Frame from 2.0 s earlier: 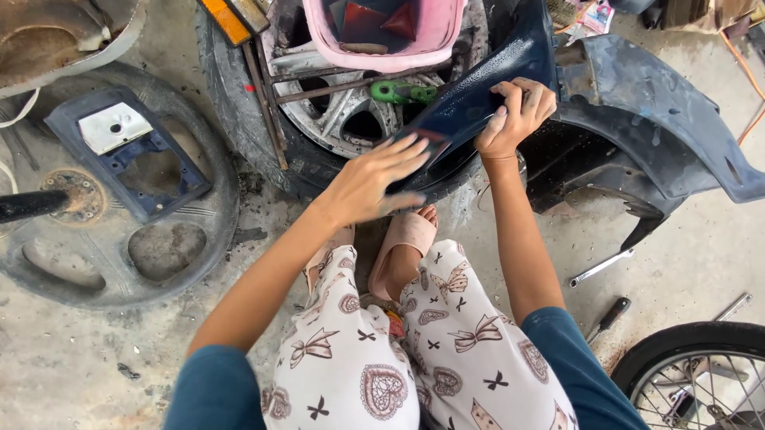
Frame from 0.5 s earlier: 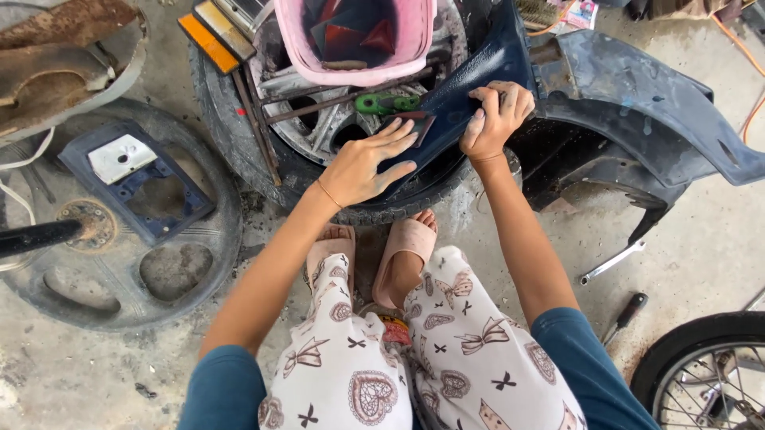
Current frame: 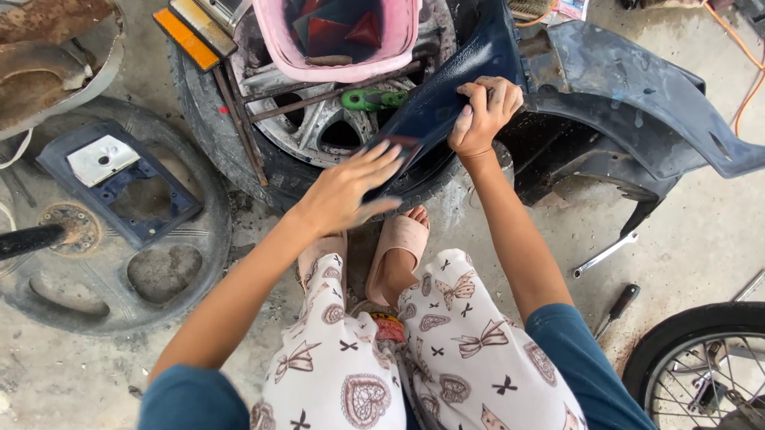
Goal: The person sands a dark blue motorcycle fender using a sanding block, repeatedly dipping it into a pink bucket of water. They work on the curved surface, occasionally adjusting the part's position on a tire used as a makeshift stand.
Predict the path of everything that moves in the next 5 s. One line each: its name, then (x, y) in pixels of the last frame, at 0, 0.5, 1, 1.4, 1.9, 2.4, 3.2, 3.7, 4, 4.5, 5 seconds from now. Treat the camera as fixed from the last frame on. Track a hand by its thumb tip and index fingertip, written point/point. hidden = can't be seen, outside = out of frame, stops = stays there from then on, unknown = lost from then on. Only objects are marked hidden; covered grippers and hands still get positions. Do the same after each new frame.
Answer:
folded red-brown sandpaper: (402, 149) (368, 180) (367, 183) (406, 127) (380, 147) (357, 180) (353, 176) (388, 158) (424, 123) (303, 174) (390, 147)
left hand: (403, 206)/(403, 165) (371, 233)/(373, 190) (370, 236)/(369, 193) (413, 170)/(414, 135) (372, 181)/(381, 151) (347, 215)/(355, 187) (356, 215)/(353, 180) (392, 204)/(389, 165) (431, 171)/(429, 134) (299, 190)/(294, 178) (380, 173)/(367, 157)
right hand: (467, 104)/(462, 92) (466, 106)/(460, 92) (470, 106)/(462, 92) (468, 106)/(464, 93) (473, 108)/(464, 94) (474, 107)/(464, 95) (472, 110)/(463, 98) (473, 111)/(463, 97) (474, 112)/(465, 98) (467, 88)/(461, 87) (403, 143)/(399, 155)

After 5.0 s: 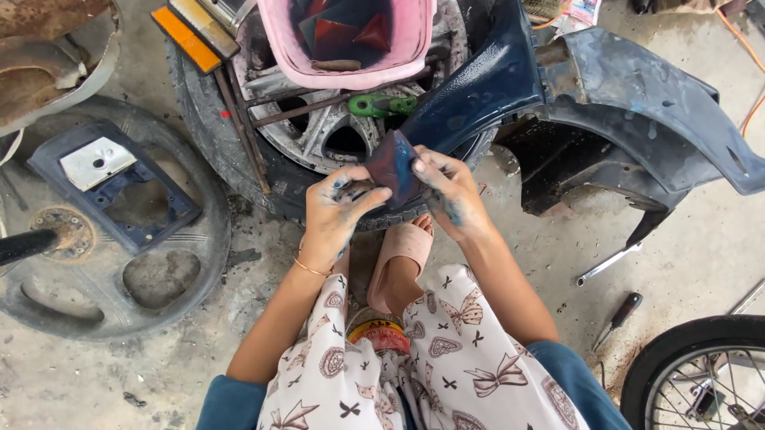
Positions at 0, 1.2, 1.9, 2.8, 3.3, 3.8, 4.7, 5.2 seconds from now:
folded red-brown sandpaper: (394, 166) (474, 99) (427, 164) (437, 151) (451, 131) (475, 102) (466, 78) (454, 80)
left hand: (383, 192)/(370, 174) (411, 190)/(348, 130) (407, 188)/(358, 137) (406, 192)/(349, 134) (408, 192)/(348, 131) (408, 192)/(345, 130) (408, 194)/(343, 131) (408, 195)/(339, 134)
right hand: (408, 164)/(404, 176) (465, 122)/(473, 97) (430, 172)/(424, 168) (444, 161)/(441, 163) (458, 137)/(452, 137) (482, 104)/(479, 104) (455, 93)/(461, 71) (430, 103)/(448, 69)

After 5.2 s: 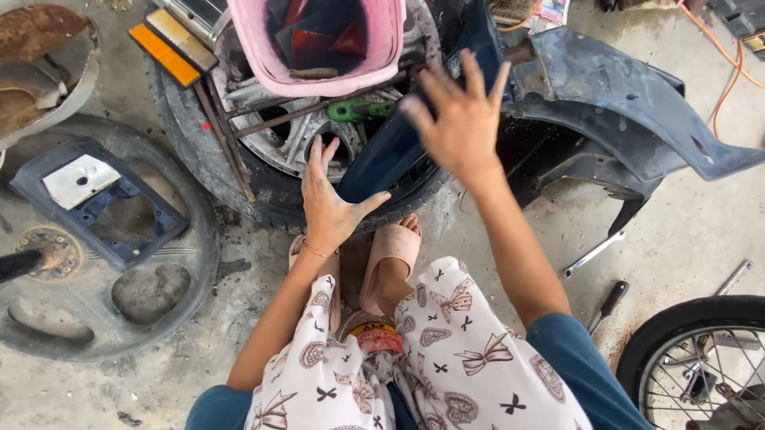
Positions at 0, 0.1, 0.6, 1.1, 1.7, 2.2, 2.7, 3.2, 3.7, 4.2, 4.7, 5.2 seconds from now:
dark blue motorcycle fender: (428, 105) (439, 94) (434, 100) (429, 100) (430, 97) (430, 104) (429, 103) (424, 106) (421, 102) (416, 66) (438, 72) (437, 74)
folded red-brown sandpaper: (424, 81) (412, 94) (358, 154) hidden hidden (364, 171) (387, 157) (425, 142) (484, 90) (509, 31) (498, 31) (387, 118)
left hand: (388, 194)/(318, 138) (388, 193)/(316, 135) (383, 194)/(314, 139) (385, 197)/(305, 140) (387, 197)/(303, 140) (383, 196)/(301, 141) (385, 196)/(301, 141) (339, 179)/(302, 147) (348, 181)/(309, 139) (350, 150)/(355, 99) (400, 190)/(409, 116) (382, 199)/(360, 122)
right hand: (402, 104)/(419, 71) (354, 168)/(367, 129) (348, 196)/(353, 153) (375, 144)/(385, 112) (368, 156)/(381, 116) (360, 227)/(362, 170) (382, 203)/(381, 152) (410, 160)/(408, 145) (481, 99)/(480, 91) (516, 37)/(511, 30) (504, 35)/(501, 30) (386, 164)/(387, 118)

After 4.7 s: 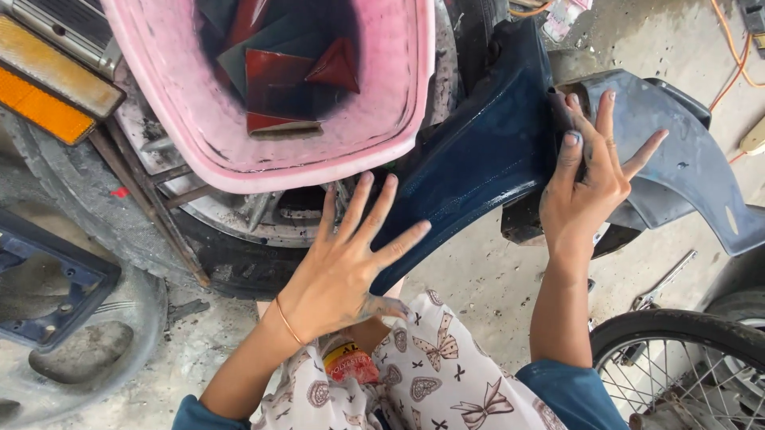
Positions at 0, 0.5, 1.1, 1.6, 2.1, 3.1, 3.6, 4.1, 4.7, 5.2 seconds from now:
dark blue motorcycle fender: (472, 161) (469, 162) (442, 186) (451, 184) (462, 157) (470, 168) (448, 197) (443, 205) (446, 198) (443, 190)
folded red-brown sandpaper: (562, 112) (396, 214) (451, 163) (509, 110) (543, 116) (550, 132) (523, 172) (510, 180) (423, 249) (492, 211)
left hand: (415, 323)/(429, 222) (391, 328)/(360, 221) (394, 304)/(316, 221) (393, 294)/(359, 199) (423, 272)/(426, 164) (424, 328)/(431, 210) (406, 362)/(411, 273) (371, 377)/(383, 296) (379, 308)/(306, 246) (377, 307)/(306, 238)
right hand: (573, 129)/(563, 106) (395, 279)/(396, 217) (425, 235)/(427, 143) (496, 173)/(513, 103) (546, 151)/(549, 115) (550, 165)/(555, 128) (523, 196)/(525, 173) (509, 201)/(499, 187) (395, 277)/(405, 281) (453, 218)/(460, 242)

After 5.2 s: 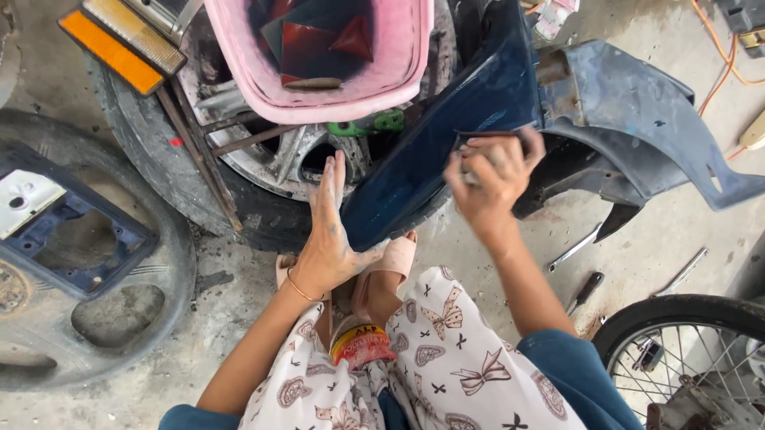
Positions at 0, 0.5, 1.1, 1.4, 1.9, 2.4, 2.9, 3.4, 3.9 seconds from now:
dark blue motorcycle fender: (448, 124) (455, 127) (456, 127) (457, 124) (455, 123) (459, 123) (456, 129) (443, 145) (434, 158)
folded red-brown sandpaper: (490, 141) (444, 181) (449, 178) (475, 158) (485, 148) (476, 161) (438, 195) (502, 138) outside
left hand: (392, 238)/(334, 162) (395, 241)/(326, 160) (395, 238)/(321, 158) (393, 237)/(319, 157) (394, 238)/(321, 155) (395, 241)/(322, 160) (396, 243)/(333, 163) (390, 246)/(330, 168) (392, 255)/(324, 174)
right hand: (458, 149)/(464, 173) (416, 201)/(427, 219) (416, 191)/(422, 213) (444, 163)/(443, 187) (458, 150)/(462, 175) (436, 167)/(441, 190) (403, 211)/(413, 228) (497, 165)/(487, 154) (333, 4)/(322, 3)

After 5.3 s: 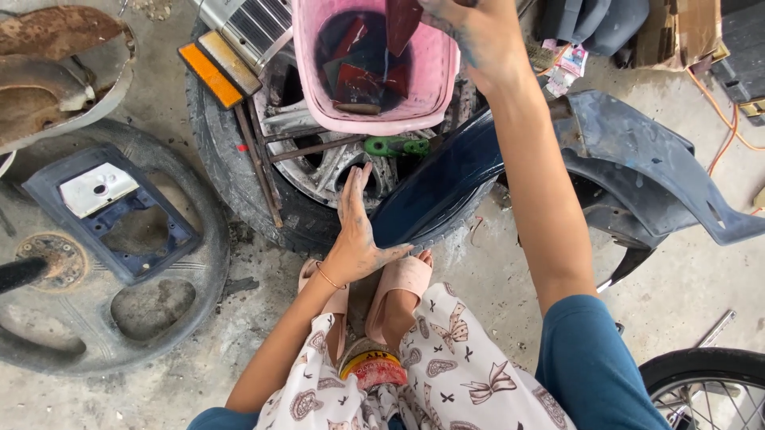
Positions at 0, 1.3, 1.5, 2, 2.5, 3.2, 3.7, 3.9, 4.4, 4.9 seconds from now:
dark blue motorcycle fender: (460, 161) (479, 157) (478, 156) (480, 155) (474, 155) (475, 170) (484, 232) (484, 232) (484, 232) (468, 139)
folded red-brown sandpaper: (403, 21) (544, 157) (526, 162) (441, 218) (465, 194) (479, 208) (483, 199) (478, 197) (467, 194) (457, 191)
left hand: (414, 245)/(357, 170) (417, 250)/(372, 176) (417, 250)/(371, 175) (416, 250)/(372, 178) (416, 251)/(366, 177) (417, 258)/(372, 187) (442, 299)/(400, 206) (457, 329)/(410, 217) (456, 255)/(417, 184) (417, 216)/(393, 153)
right hand: (426, 1)/outside (526, 189)/(529, 155) (510, 194)/(509, 165) (429, 235)/(415, 228) (436, 225)/(445, 203) (449, 216)/(452, 219) (487, 215)/(466, 204) (515, 182)/(502, 178) (510, 164)/(505, 143) (430, 218)/(433, 205)

